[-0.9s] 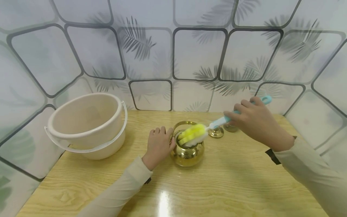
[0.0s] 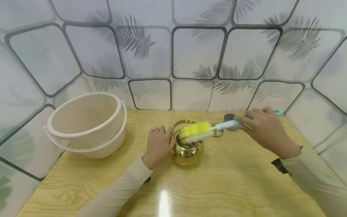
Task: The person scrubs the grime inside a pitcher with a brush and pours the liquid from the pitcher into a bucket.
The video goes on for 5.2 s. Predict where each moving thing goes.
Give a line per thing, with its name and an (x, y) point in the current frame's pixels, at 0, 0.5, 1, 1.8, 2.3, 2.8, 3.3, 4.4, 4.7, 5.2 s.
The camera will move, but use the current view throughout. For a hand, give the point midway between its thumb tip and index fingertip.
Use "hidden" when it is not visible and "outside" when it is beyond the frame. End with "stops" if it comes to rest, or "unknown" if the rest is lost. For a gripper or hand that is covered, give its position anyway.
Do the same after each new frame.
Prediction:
yellow sponge brush with blue handle: (228, 125) (228, 130) (228, 133) (229, 131) (233, 127) (247, 122) (266, 131) (272, 142) (272, 144) (271, 146)
right hand: (236, 123) (235, 129) (235, 132) (238, 131) (242, 128) (259, 125) (275, 134) (278, 144) stops

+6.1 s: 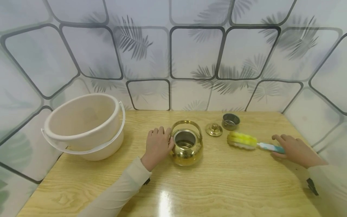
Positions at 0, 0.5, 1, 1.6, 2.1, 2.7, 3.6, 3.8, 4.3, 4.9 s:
gold metal pitcher: (185, 147) (185, 147) (185, 147) (185, 147) (185, 147) (185, 146) (184, 141) (182, 136) (169, 115) (145, 96)
left hand: (170, 136) (170, 136) (170, 135) (170, 137) (173, 145) (175, 146) (175, 140) (171, 136) (157, 116) (133, 98)
right hand: (271, 147) (266, 139) (241, 133) (210, 138) (198, 144) (195, 145) (193, 142) (191, 137) (179, 117) (157, 96)

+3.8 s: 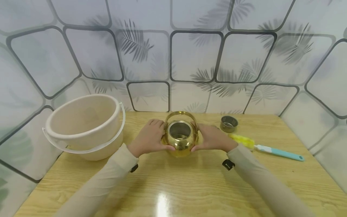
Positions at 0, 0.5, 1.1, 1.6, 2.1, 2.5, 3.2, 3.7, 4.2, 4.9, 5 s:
gold metal pitcher: (181, 136) (169, 116) (145, 97) (121, 88) (105, 84) (94, 84) (86, 92) (81, 91) (76, 89) (72, 89) (72, 89)
left hand: (170, 137) (157, 117) (134, 98) (110, 92) (98, 89) (84, 89) (75, 97) (70, 96) (65, 97) (61, 96) (61, 96)
right hand: (189, 138) (178, 117) (157, 97) (134, 86) (120, 82) (111, 84) (102, 90) (100, 90) (96, 92) (92, 90) (91, 90)

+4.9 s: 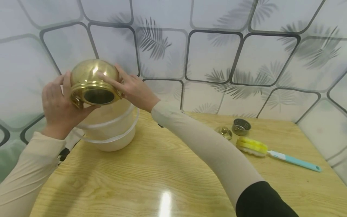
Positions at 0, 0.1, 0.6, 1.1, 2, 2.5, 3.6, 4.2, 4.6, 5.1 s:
gold metal pitcher: (96, 83) (96, 83) (94, 83) (94, 84) (93, 84) (92, 84) (91, 87) stops
left hand: (86, 88) (86, 88) (84, 89) (83, 89) (83, 89) (81, 89) (79, 92) stops

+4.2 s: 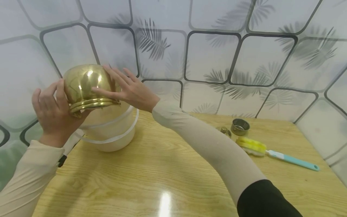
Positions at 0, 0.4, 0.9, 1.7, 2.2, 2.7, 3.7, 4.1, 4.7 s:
gold metal pitcher: (90, 87) (89, 87) (89, 87) (86, 85) (84, 81) stops
left hand: (78, 92) (78, 91) (77, 91) (71, 88) (69, 84) (68, 83) stops
right hand: (109, 87) (110, 86) (109, 85) (105, 84) (102, 80) (102, 79) (104, 83) stops

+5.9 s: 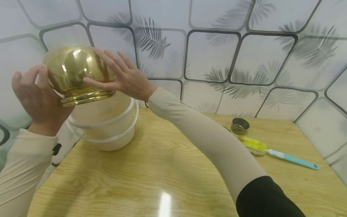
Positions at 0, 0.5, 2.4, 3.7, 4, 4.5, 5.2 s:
gold metal pitcher: (79, 74) (77, 74) (92, 88) (118, 85) (145, 95) (178, 111) (188, 125)
left hand: (61, 76) (59, 77) (81, 92) (111, 89) (137, 97) (170, 111) (183, 125)
right hand: (97, 75) (98, 75) (101, 82) (135, 84) (161, 92) (192, 107) (200, 120)

